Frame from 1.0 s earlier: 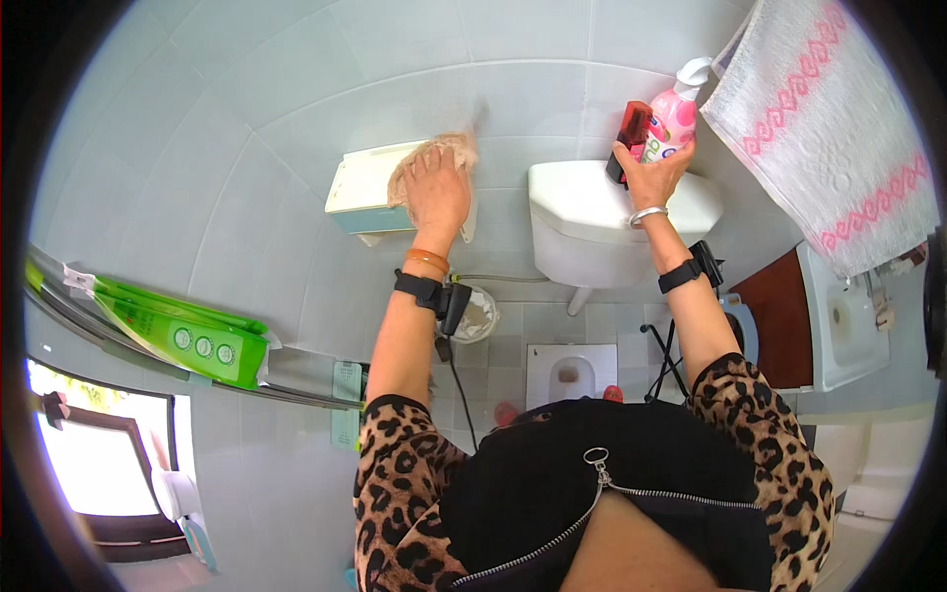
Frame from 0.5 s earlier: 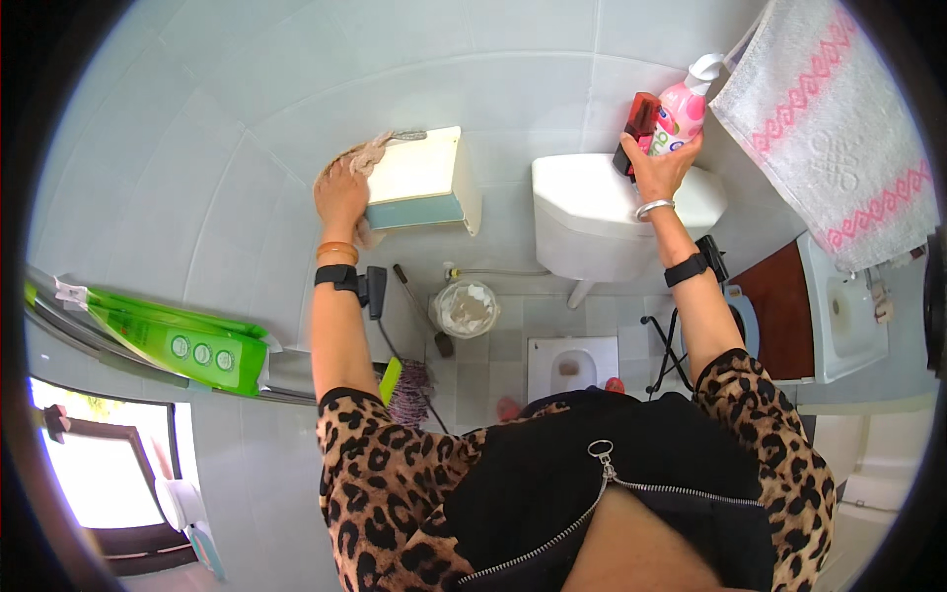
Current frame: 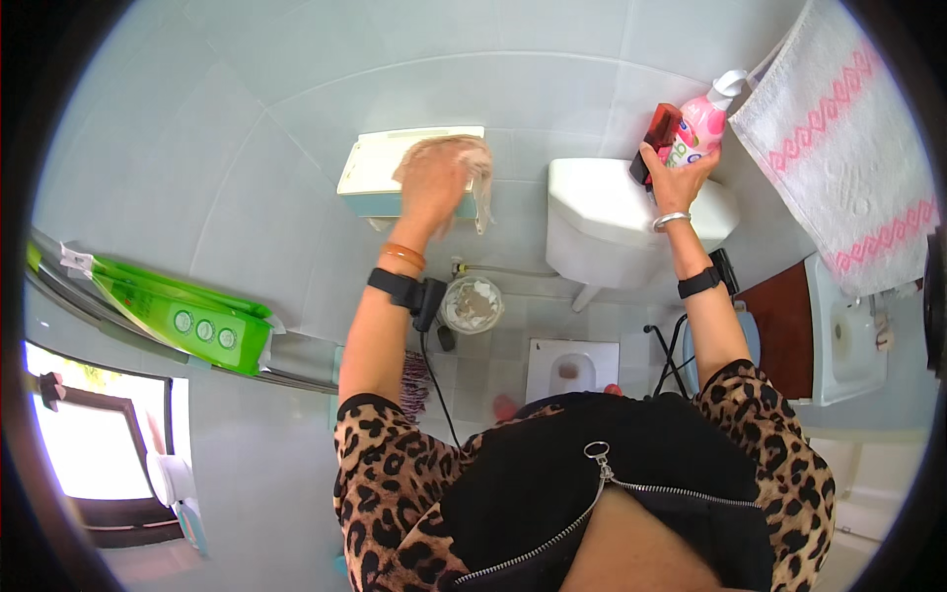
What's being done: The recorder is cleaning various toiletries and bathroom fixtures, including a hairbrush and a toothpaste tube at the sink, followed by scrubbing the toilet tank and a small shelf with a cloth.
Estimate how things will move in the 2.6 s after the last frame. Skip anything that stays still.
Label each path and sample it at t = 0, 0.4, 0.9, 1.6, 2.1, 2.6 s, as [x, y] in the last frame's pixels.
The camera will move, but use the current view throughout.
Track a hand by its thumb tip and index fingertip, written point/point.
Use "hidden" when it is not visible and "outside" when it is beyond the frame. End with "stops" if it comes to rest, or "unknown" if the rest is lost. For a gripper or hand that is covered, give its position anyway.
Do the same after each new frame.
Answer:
beige cleaning cloth: [451, 160] [408, 151] [405, 169] [442, 184] [493, 224] [497, 224]
left hand: [460, 162]/[457, 146] [434, 145]/[422, 154] [371, 147]/[371, 157] [478, 172]/[479, 155] [499, 232]/[499, 221] [540, 226]/[529, 199]

